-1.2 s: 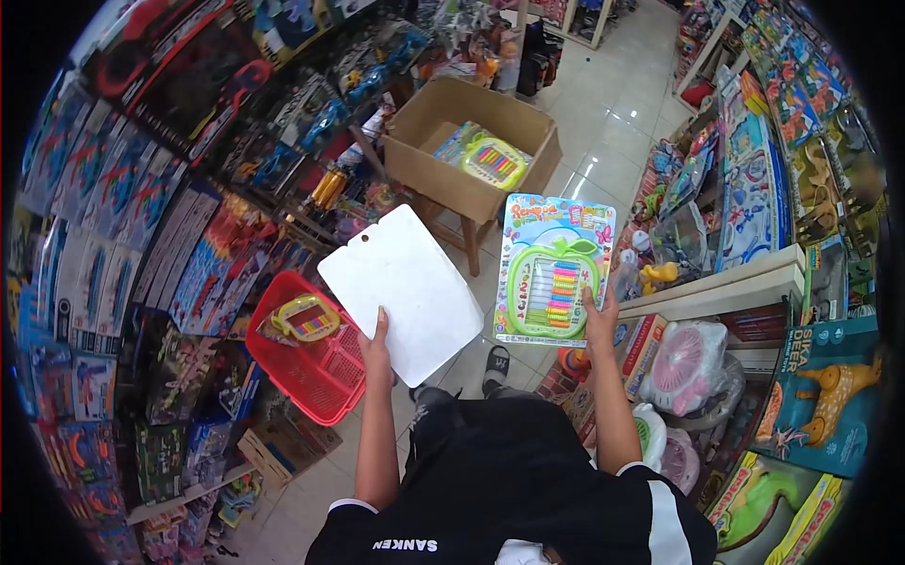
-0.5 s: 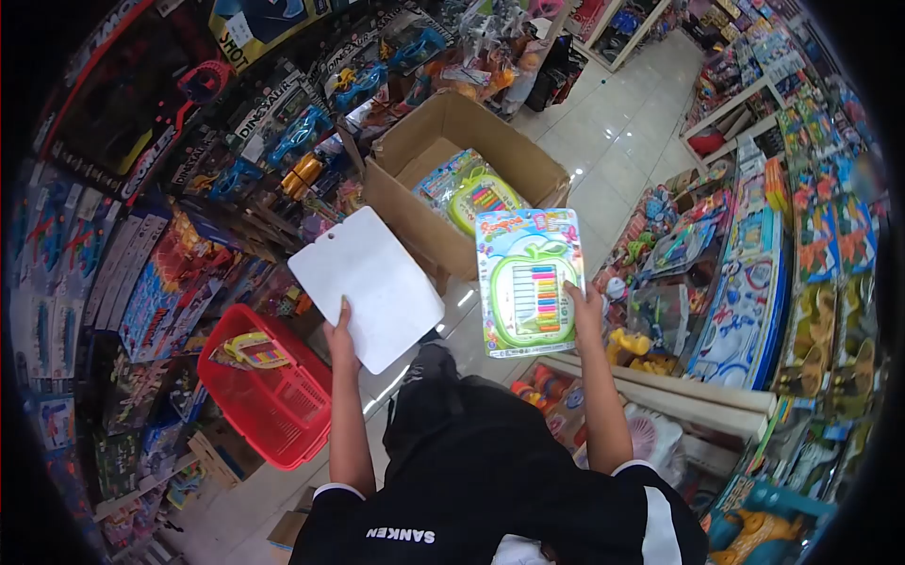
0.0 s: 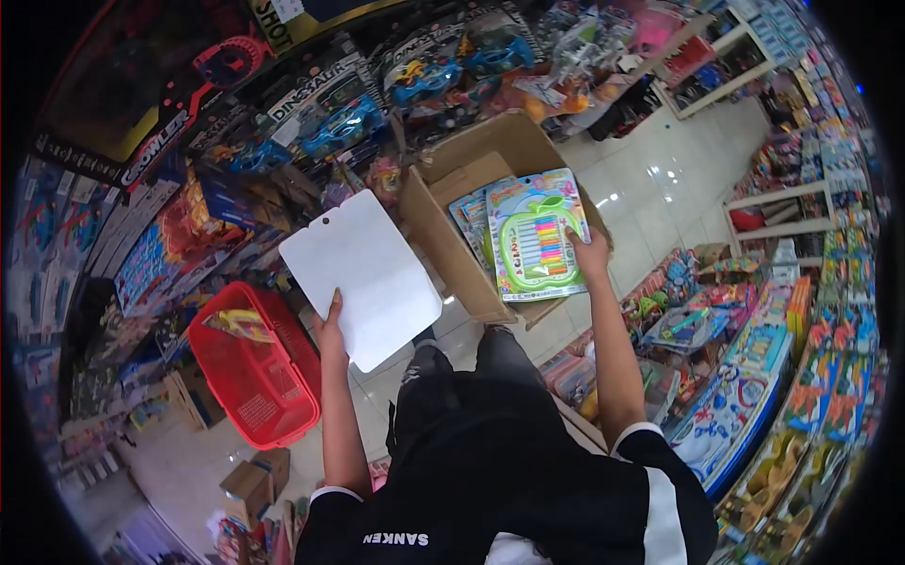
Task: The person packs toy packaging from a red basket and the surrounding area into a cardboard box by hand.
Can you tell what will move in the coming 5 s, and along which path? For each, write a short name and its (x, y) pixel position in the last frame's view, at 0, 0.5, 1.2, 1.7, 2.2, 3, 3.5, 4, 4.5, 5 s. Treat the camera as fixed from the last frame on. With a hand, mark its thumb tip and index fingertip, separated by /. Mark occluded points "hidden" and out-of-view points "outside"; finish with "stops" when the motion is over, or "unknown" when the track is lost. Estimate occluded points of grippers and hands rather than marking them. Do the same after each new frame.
green apple abacus toy pack: (537, 236) (509, 230) hidden hidden hidden hidden hidden hidden hidden hidden
stack of white-backed abacus toy packs: (361, 281) (419, 265) (518, 217) (507, 224) (511, 232) stops
yellow abacus toy in clear bag: (240, 325) (240, 325) (240, 325) (240, 325) (240, 325) (240, 325) (240, 325) (240, 325) (244, 344) (261, 386)
left hand: (338, 295)/(333, 291) (413, 287)/(401, 286) (532, 235)/(510, 224) (510, 259)/(492, 236) (422, 272)/(417, 265) (362, 419)/(361, 420) (286, 426)/(288, 427) (189, 367)/(188, 359) (235, 334)/(236, 324) (233, 376)/(239, 372)
right hand: (567, 232)/(575, 234) (537, 227)/(550, 220) (546, 218)/(534, 220) (539, 221)/(554, 227) (612, 258)/(611, 262) (493, 423)/(492, 425) (455, 448)/(454, 447) (329, 423)/(329, 417) (273, 372)/(290, 358) (296, 420)/(310, 408)

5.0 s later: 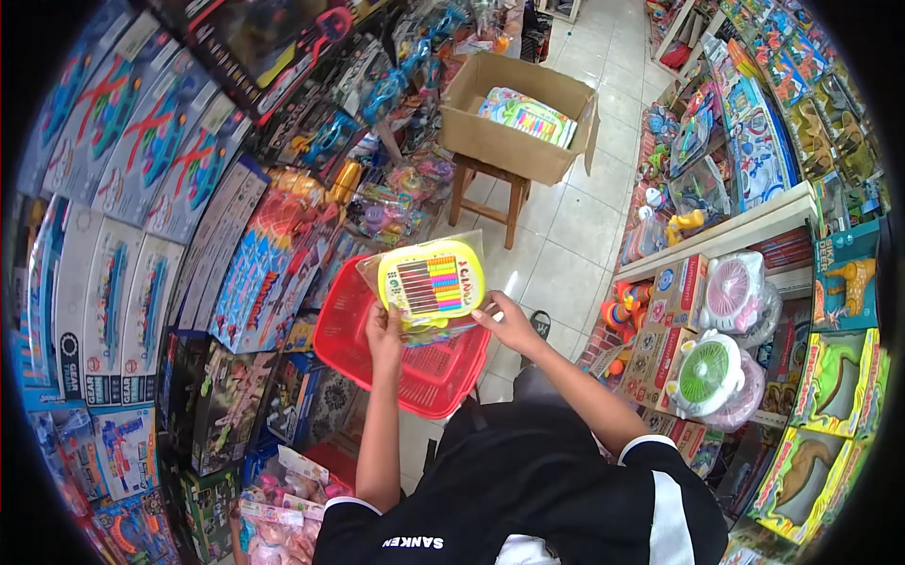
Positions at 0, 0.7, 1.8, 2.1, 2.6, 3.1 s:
yellow abacus toy in clear bag: (430, 284) (565, 181) (535, 98) (557, 79) (571, 72) (571, 72)
left hand: (394, 305)/(397, 302) (507, 214)/(496, 209) (516, 134)/(504, 108) (536, 122)/(522, 103) (599, 136)/(594, 116) (551, 142)/(530, 139)
right hand: (476, 313)/(480, 298) (593, 204)/(589, 204) (544, 127)/(551, 102) (570, 104)/(573, 84) (615, 134)/(609, 138) (580, 134)/(578, 109)

